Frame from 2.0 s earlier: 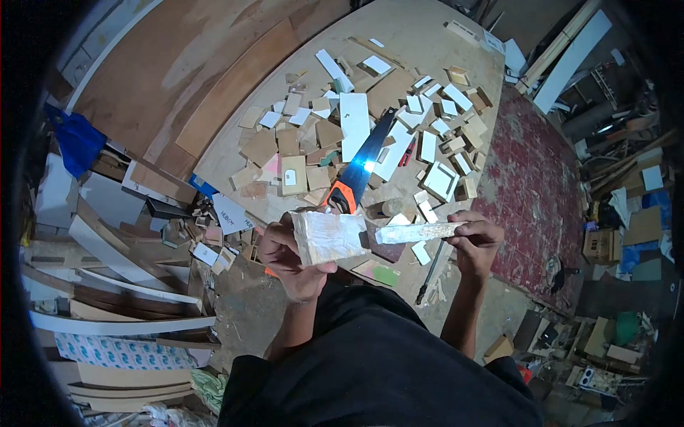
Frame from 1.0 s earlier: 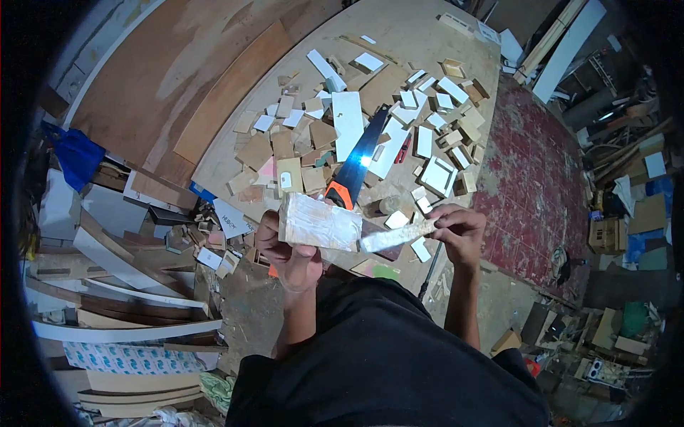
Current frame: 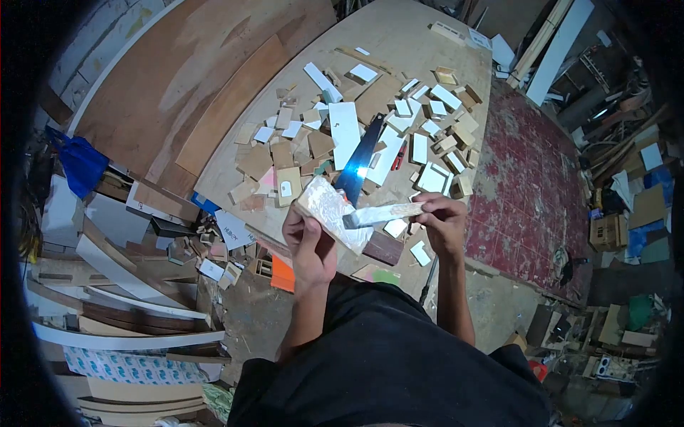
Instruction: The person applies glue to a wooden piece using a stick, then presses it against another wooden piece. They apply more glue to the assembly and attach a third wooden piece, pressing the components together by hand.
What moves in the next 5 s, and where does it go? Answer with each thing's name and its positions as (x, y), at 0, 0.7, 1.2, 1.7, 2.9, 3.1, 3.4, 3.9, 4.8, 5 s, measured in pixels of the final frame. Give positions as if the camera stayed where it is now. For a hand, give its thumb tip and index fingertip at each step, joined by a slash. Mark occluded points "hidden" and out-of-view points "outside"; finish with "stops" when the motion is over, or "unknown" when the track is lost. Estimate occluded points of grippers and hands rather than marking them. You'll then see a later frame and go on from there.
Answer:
glue-coated rectangular wooden block: (335, 215) (349, 224) (352, 240) (340, 246) (357, 268) (348, 265) (342, 256) (341, 247) (363, 257) (365, 259)
flat wooden glue stick: (387, 212) (393, 250) (386, 254) (385, 251) (385, 226) (393, 230) (393, 230) (412, 242) (391, 212) (388, 220)
left hand: (311, 221)/(316, 201) (329, 217)/(345, 201) (333, 228)/(345, 208) (314, 241)/(332, 213) (334, 258)/(353, 237) (327, 258)/(338, 237) (339, 256)/(327, 235) (340, 247)/(328, 228) (339, 240)/(351, 229) (340, 242)/(353, 229)
right hand: (422, 217)/(428, 208) (423, 240)/(426, 232) (417, 251)/(420, 243) (418, 251)/(423, 241) (421, 228)/(426, 219) (426, 235)/(432, 224) (436, 237)/(444, 234) (456, 244)/(465, 242) (426, 225)/(430, 213) (425, 231)/(427, 221)

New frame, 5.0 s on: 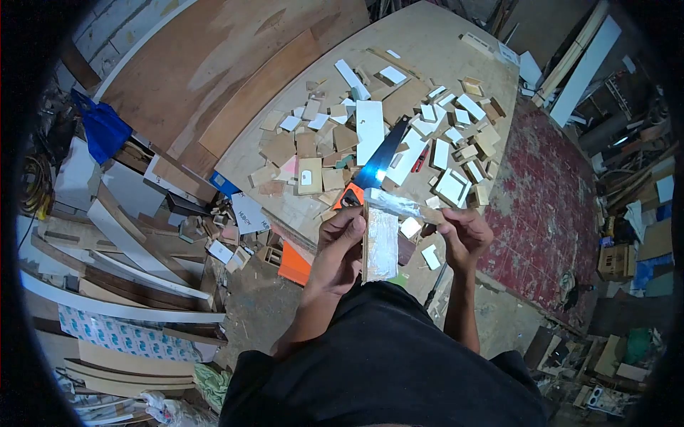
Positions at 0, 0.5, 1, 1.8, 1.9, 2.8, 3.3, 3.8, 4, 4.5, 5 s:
glue-coated rectangular wooden block: (381, 241) (379, 241) (379, 241) (372, 233) (373, 234) (365, 235) (363, 235) (355, 230) (346, 232) (341, 234) (337, 231)
flat wooden glue stick: (406, 208) (420, 208) (410, 222) (391, 269) (396, 264) (394, 270) (404, 263) (392, 251) (384, 261) (378, 262) (375, 267)
left hand: (358, 221)/(372, 211) (359, 223)/(371, 213) (349, 223)/(371, 209) (348, 221)/(366, 210) (350, 224)/(368, 212) (340, 225)/(363, 209) (334, 229)/(358, 205) (327, 234)/(346, 210) (314, 242)/(330, 205) (308, 245)/(319, 204) (311, 242)/(323, 214)
right hand: (441, 223)/(444, 213) (456, 222)/(458, 210) (448, 226)/(449, 212) (428, 256)/(429, 244) (433, 251)/(434, 237) (432, 253)/(432, 242) (440, 247)/(441, 236) (430, 239)/(433, 229) (423, 247)/(424, 236) (416, 244)/(416, 232) (412, 244)/(411, 235)

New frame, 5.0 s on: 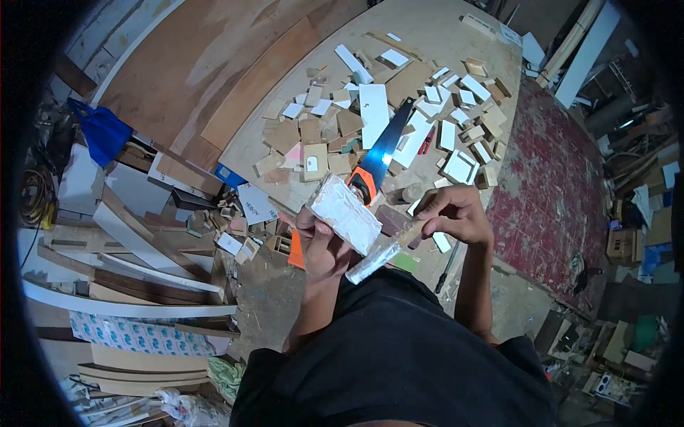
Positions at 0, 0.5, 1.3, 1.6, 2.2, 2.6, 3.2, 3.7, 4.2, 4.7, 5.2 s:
glue-coated rectangular wooden block: (345, 215) (375, 219) (388, 219) (385, 215) (375, 209) (375, 214) (367, 207) (358, 208) (359, 210) (363, 218) (367, 215)
flat wooden glue stick: (386, 251) (379, 190) (411, 182) (397, 196) (397, 235) (408, 228) (407, 235) (409, 237) (402, 238) (394, 228) (394, 212)
left hand: (319, 227)/(330, 198) (349, 216)/(358, 200) (362, 209)/(376, 196) (359, 207)/(371, 192) (356, 205)/(367, 190) (348, 210)/(361, 193) (338, 206)/(355, 185) (329, 209)/(345, 188) (332, 215)/(342, 197) (338, 220)/(352, 205) (340, 214)/(351, 196)
right hand: (424, 225)/(422, 216) (428, 183)/(429, 172) (450, 177)/(451, 167) (442, 191)/(444, 181) (434, 222)/(435, 211) (442, 224)/(442, 215) (441, 227)/(441, 219) (441, 225)/(442, 217) (436, 217)/(437, 210) (434, 206)/(434, 195) (431, 195)/(433, 186)

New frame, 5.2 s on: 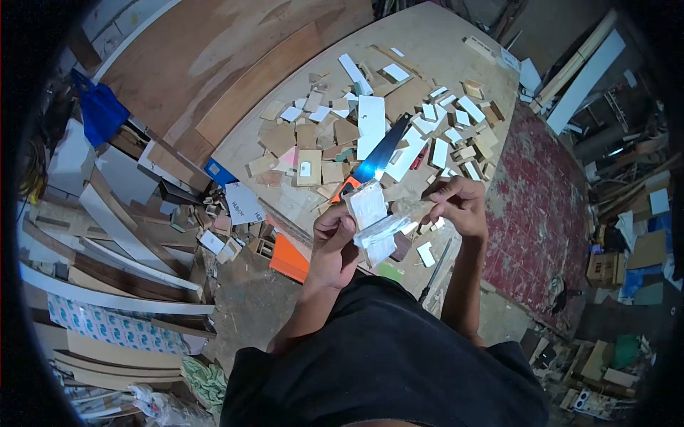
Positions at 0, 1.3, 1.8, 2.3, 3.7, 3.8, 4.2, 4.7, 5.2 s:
glue-coated rectangular wooden block: (371, 223) (369, 210) (366, 204) (332, 208) (293, 230) (299, 232) (325, 240) (341, 250) (337, 245)
flat wooden glue stick: (394, 222) (397, 250) (409, 235) (395, 241) hidden hidden hidden hidden hidden
green and pink pointed plywood piece with attached block: (385, 271) (385, 271) (385, 271) (385, 271) (385, 271) (385, 271) (385, 271) (381, 266) (400, 249)
left hand: (345, 220)/(357, 203) (343, 204)/(360, 194) (344, 203)/(354, 189) (314, 204)/(320, 195) (279, 225)/(280, 220) (285, 225)/(286, 220) (311, 233)/(312, 228) (330, 241)/(329, 235) (327, 239)/(325, 232)
right hand: (431, 209)/(434, 200) (426, 240)/(427, 231) (441, 229)/(442, 221) (419, 241)/(419, 235) (390, 274)/(396, 259) (385, 280)/(393, 261) (390, 281)/(397, 260) (391, 279)/(397, 264) (400, 268)/(395, 253)

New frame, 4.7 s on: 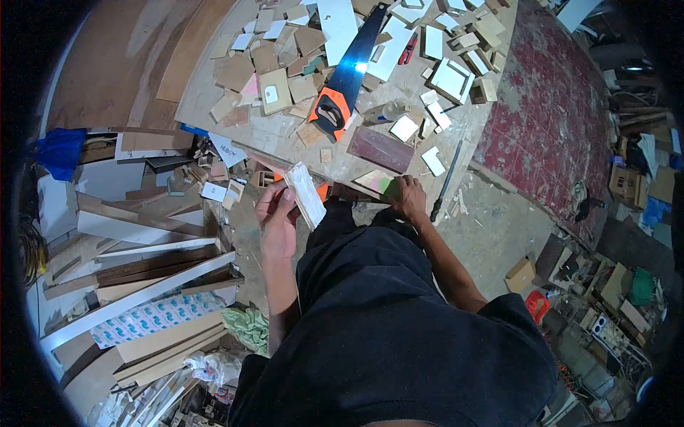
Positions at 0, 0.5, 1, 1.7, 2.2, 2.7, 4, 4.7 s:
glue-coated rectangular wooden block: (306, 195) (300, 191) (323, 189) (353, 199) (399, 204) (396, 235) (415, 227) (432, 200)
green and pink pointed plywood piece with attached block: (381, 184) (390, 171) (387, 172) (420, 176) (437, 221) (398, 273) (415, 265) (424, 233)
left hand: (288, 190)/(289, 180) (283, 188)/(283, 178) (307, 183)/(308, 168) (345, 192)/(347, 161) (383, 226)/(387, 180) (391, 254)/(401, 216) (378, 261)/(384, 251) (403, 229)/(414, 213)
right hand: (394, 198)/(399, 179) (392, 198)/(386, 176) (409, 208)/(376, 177) (418, 187)/(403, 166) (432, 211)/(418, 191) (435, 228)/(443, 207) (442, 219)/(470, 172) (474, 200)/(438, 148)

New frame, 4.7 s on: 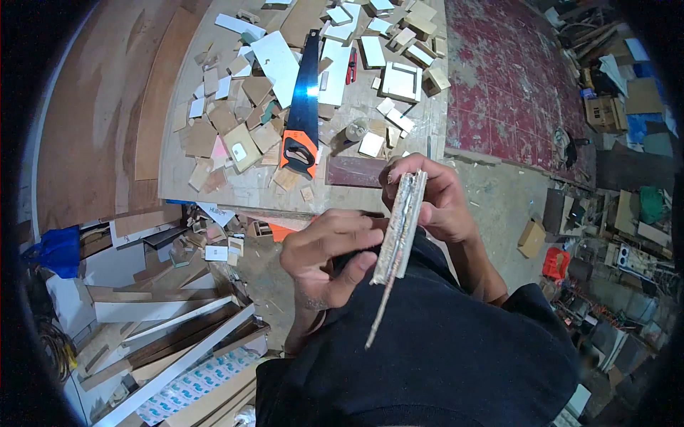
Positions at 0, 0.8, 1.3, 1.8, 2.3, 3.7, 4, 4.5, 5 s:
glue-coated rectangular wooden block: (393, 227) (384, 205) (380, 198) (380, 203) (378, 204) (385, 192) (395, 207) (388, 216) (390, 218)
green and pink pointed plywood piece with attached block: (397, 256) (396, 222) (395, 215) (393, 220) (391, 222) (382, 212) (384, 223) stops
left hand: (375, 260)/(380, 245) (388, 223)/(380, 191) (385, 216)/(373, 184) (386, 223)/(372, 191) (384, 225)/(374, 194) (375, 227)/(366, 189) (381, 235)/(378, 200) (383, 233)/(381, 211) (384, 234)/(384, 208)
right hand: (429, 216)/(388, 174) (401, 197)/(384, 145) (395, 220)/(382, 143) (393, 224)/(381, 146) (389, 225)/(380, 147) (400, 192)/(403, 149) (414, 216)/(411, 180) (405, 228)/(402, 196) (404, 228)/(403, 200)

